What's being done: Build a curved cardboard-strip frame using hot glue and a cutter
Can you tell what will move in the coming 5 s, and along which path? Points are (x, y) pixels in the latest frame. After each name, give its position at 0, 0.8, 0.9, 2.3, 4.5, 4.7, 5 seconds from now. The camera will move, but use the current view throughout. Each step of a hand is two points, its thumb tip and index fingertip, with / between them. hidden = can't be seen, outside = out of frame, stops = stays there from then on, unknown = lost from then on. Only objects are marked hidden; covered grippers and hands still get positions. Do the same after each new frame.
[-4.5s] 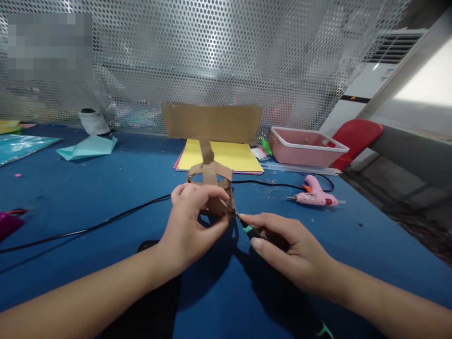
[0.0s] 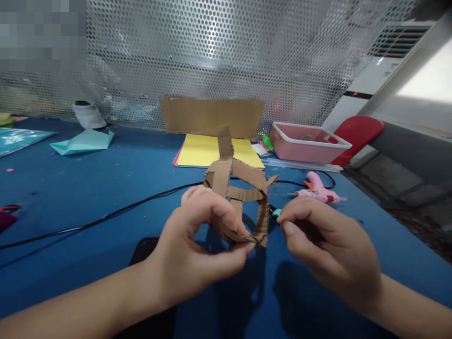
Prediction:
cardboard strip frame: (237, 196) (222, 191) (218, 187) (228, 198) (230, 192) (225, 188) (223, 189)
left hand: (249, 242)/(235, 236) (223, 225)/(207, 170) (219, 219)/(204, 167) (237, 237)/(239, 180) (214, 213)/(217, 175) (210, 207)/(214, 166) (210, 208)/(224, 172)
right hand: (284, 226)/(282, 235) (323, 104)/(317, 116) unknown

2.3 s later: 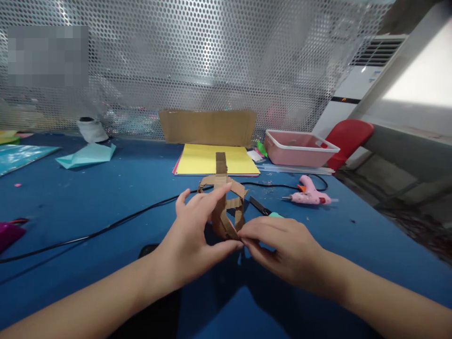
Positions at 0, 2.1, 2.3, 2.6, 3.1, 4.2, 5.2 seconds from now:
cardboard strip frame: (224, 203) (226, 198) (221, 195) (219, 195) (207, 176) (183, 160) (182, 159)
pink hot glue gun: (310, 194) (310, 194) (310, 194) (310, 194) (310, 194) hidden (316, 169)
left hand: (233, 239)/(232, 187) (212, 218)/(214, 183) (208, 212)/(210, 176) (208, 213)/(219, 181) (184, 176)/(191, 160) (162, 156)/(155, 146) (160, 158)/(154, 146)

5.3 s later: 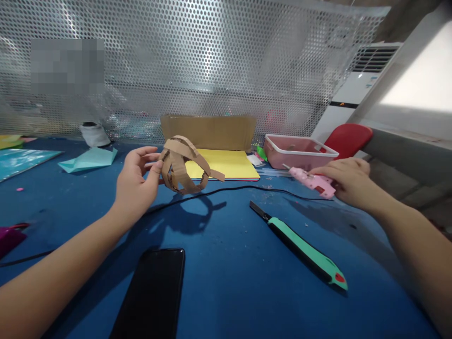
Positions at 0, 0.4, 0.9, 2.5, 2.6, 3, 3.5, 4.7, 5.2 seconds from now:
cardboard strip frame: (184, 165) (188, 173) (203, 192) (215, 206) (219, 208) (234, 218) (240, 209) (233, 207) (236, 210)
green and black cutter: (300, 246) (300, 246) (300, 246) hidden hidden (344, 237) stops
pink hot glue gun: (314, 182) (304, 198) stops
left hand: (162, 163)/(157, 152) (167, 168)/(167, 158) (197, 194)/(193, 170) (204, 211)/(213, 186) (207, 213)/(216, 189) (223, 238)/(228, 203) (220, 236)/(217, 240) (208, 222)/(219, 228) (210, 230)/(214, 237)
right hand: (325, 183)/(310, 178) (327, 187)/(303, 174) (280, 206)/(264, 204) unknown

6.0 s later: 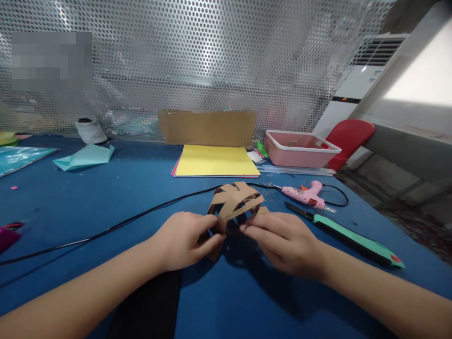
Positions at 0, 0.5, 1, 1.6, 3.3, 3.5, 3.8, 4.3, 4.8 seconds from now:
cardboard strip frame: (233, 206) (236, 207) (233, 204) (230, 203) (154, 166) stops
left hand: (221, 237)/(215, 238) (219, 236)/(219, 237) (225, 232)/(212, 231) (213, 220)/(203, 217) (145, 173)/(134, 156) (215, 249)/(202, 210) (304, 308)/(270, 232) (342, 321)/(283, 232) (396, 336)/(389, 302)

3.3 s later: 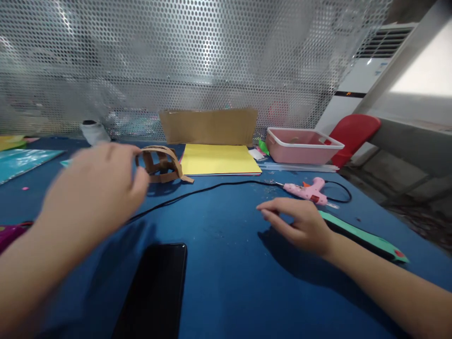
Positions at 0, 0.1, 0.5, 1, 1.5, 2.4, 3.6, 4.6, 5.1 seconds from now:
yellow paper sheets: (219, 159) (219, 159) (219, 159) (219, 159) (219, 159) (212, 155) stops
left hand: (148, 172)/(137, 156) (216, 244)/(204, 207) (304, 299)/(271, 227) (341, 311)/(284, 228) (391, 322)/(386, 292) (172, 168)/(175, 170) (203, 161)/(202, 158) (189, 149)/(194, 151) (201, 151)/(197, 147)
right hand: (266, 212)/(258, 214) (275, 197)/(268, 200) (279, 186)/(272, 191) (272, 169)/(269, 177) (225, 152)/(221, 162) (219, 174)/(215, 166) (223, 168)/(216, 167) (221, 170)/(216, 162) (226, 149)/(211, 147)

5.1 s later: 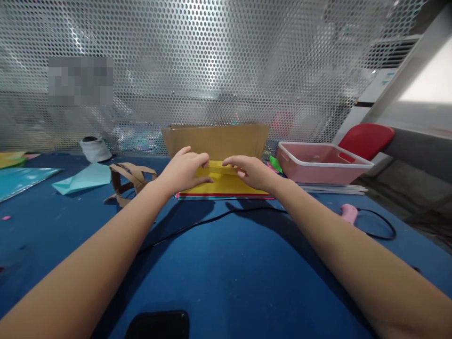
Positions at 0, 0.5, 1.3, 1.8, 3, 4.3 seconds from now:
yellow paper sheets: (222, 177) (220, 177) (220, 166) (225, 162) stops
red paper sheets: (222, 196) (222, 196) (222, 196) (218, 183) (217, 179) (218, 174)
left hand: (211, 174)/(205, 169) (201, 170)/(205, 172) (204, 169)/(203, 171) (194, 167)/(203, 170) (204, 173)/(205, 175) (201, 170)/(202, 172)
right hand: (240, 171)/(221, 168) (232, 193)/(222, 182) (234, 168)/(227, 168) (226, 196)/(223, 192) (229, 183)/(224, 180) (229, 188)/(221, 186)

